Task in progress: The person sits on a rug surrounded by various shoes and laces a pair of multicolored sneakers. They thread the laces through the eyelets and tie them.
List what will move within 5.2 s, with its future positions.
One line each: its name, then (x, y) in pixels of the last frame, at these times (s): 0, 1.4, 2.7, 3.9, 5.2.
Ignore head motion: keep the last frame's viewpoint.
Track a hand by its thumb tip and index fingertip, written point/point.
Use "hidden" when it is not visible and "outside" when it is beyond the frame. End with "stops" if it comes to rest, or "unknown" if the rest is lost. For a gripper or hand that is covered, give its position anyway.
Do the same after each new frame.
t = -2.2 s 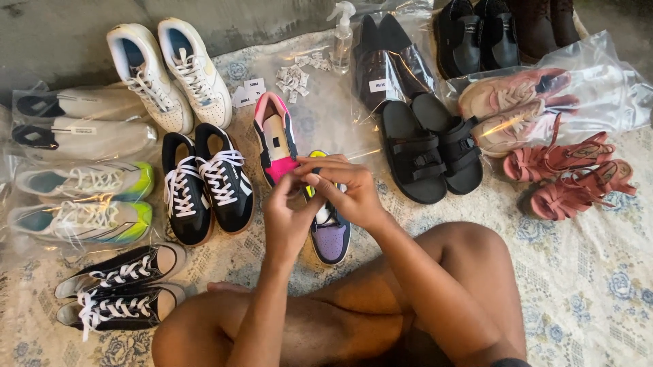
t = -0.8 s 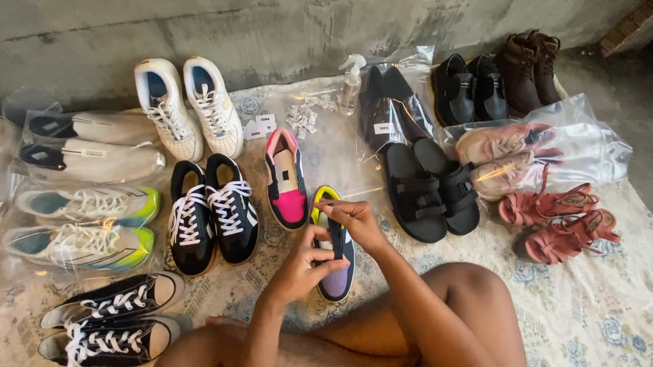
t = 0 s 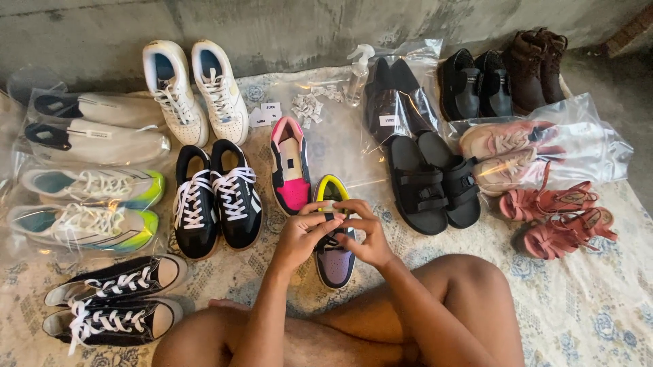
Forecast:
black shoelace: (333, 226) (328, 234) (329, 234) (324, 224) (317, 217)
left hand: (340, 223)/(342, 218) (322, 210)/(327, 208) (351, 258)/(301, 232) (330, 222)/(326, 214) (310, 217)/(309, 193)
right hand: (335, 235)/(335, 231) (333, 215)/(326, 230) (329, 217)/(321, 227) (329, 225)/(324, 203) (325, 228)/(320, 225)

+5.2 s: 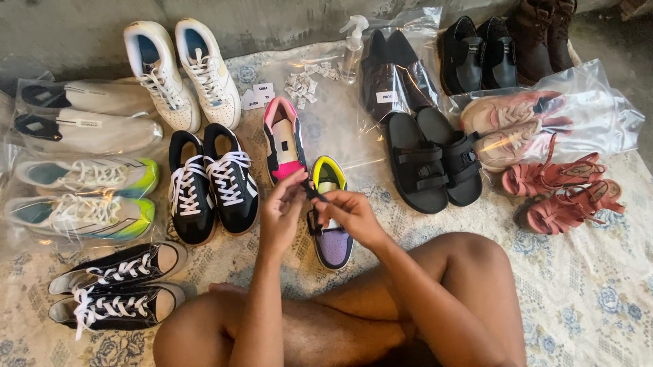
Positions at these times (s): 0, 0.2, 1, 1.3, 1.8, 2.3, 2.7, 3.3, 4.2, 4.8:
black shoelace: (312, 195) (323, 207) (339, 180) (336, 168) (325, 173) (326, 180) (330, 185) stops
left hand: (305, 195)/(303, 170) (307, 203)/(304, 174) (349, 224)/(352, 245) (350, 231)/(353, 242) (338, 209)/(348, 218) (332, 186)/(337, 192) (304, 223)/(288, 215) (314, 234)/(313, 228) (321, 233)/(324, 225) (326, 222)/(329, 225)
right hand: (320, 205)/(316, 203) (330, 192)/(325, 195) (331, 68)/(322, 90) (331, 47)/(328, 66) (358, 179)/(351, 182) (330, 215)/(322, 216) (347, 203)/(345, 202) (345, 234)/(346, 227) (346, 232)/(346, 227) (346, 224)/(345, 229)

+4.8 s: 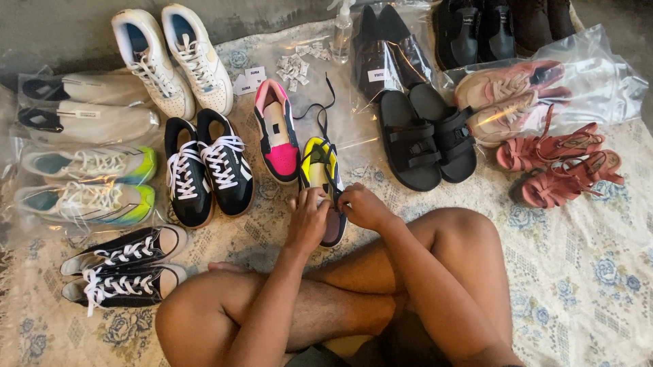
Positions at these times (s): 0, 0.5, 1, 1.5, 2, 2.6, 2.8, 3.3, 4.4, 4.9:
left hand: (323, 204)/(326, 207) (326, 205)/(325, 206) (328, 205)/(326, 205) (328, 206)/(327, 205) (328, 205)/(327, 206) (311, 216)/(310, 210) (310, 216)/(308, 214) stops

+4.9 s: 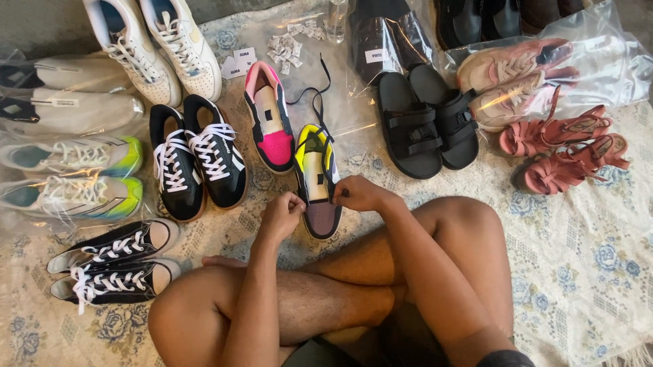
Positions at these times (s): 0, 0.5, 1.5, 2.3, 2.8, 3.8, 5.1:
black shoelace: (325, 166) (327, 173) (318, 204) (323, 203) (318, 204) (306, 203) (334, 199)
left hand: (301, 207)/(302, 207) (301, 204)/(300, 216) (225, 167)/(234, 161) (308, 209)/(303, 209) (293, 193)/(296, 208) (195, 188)/(208, 192) (329, 186)/(327, 171)
right hand: (337, 201)/(337, 203) (345, 196)/(347, 204) (379, 126)/(373, 135) (336, 206)/(342, 204) (344, 184)/(344, 196) (412, 140)/(399, 154) (359, 175)/(367, 197)

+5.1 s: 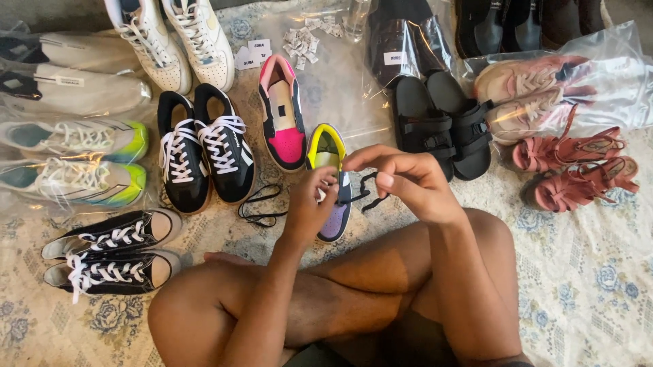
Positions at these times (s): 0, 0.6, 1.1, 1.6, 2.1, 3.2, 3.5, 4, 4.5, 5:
black shoelace: (345, 200) (361, 194) (356, 223) (356, 214) (330, 197) (321, 188) (317, 196) (327, 197) (337, 194) (323, 185)
left hand: (337, 186)/(335, 170) (362, 202)/(364, 194) (382, 239)/(380, 254) (389, 236)/(392, 232) (352, 196)/(370, 200) (255, 159)/(279, 156) (188, 153)/(202, 156) (250, 165)/(201, 154) (334, 182)/(335, 174) (245, 158)/(249, 152)
right hand: (380, 178)/(384, 201) (464, 139)/(450, 165) (380, 125)/(356, 125) (368, 113)/(365, 125) (376, 147)/(358, 147) (377, 206)/(372, 205) (384, 200)/(380, 203) (374, 196)/(369, 199) (360, 194)/(354, 198) (386, 202)/(379, 204)

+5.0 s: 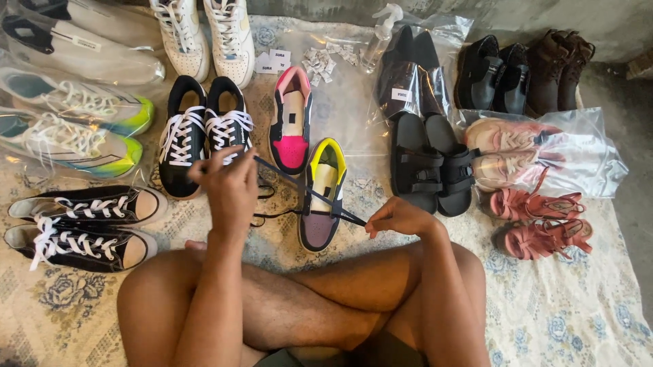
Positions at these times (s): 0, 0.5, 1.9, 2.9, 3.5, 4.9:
black shoelace: (318, 198) (312, 199) (326, 200) (333, 205) (313, 201) (300, 214)
left hand: (251, 157)/(256, 152) (201, 135)/(202, 131) (293, 165)/(298, 163) (279, 162)/(279, 155) (314, 189)/(320, 183) (292, 201)/(292, 198)
right hand: (373, 226)/(365, 226) (375, 227)/(368, 222) (354, 216)/(351, 218) (407, 210)/(404, 211) (315, 207)/(321, 176) (326, 224)/(319, 220)

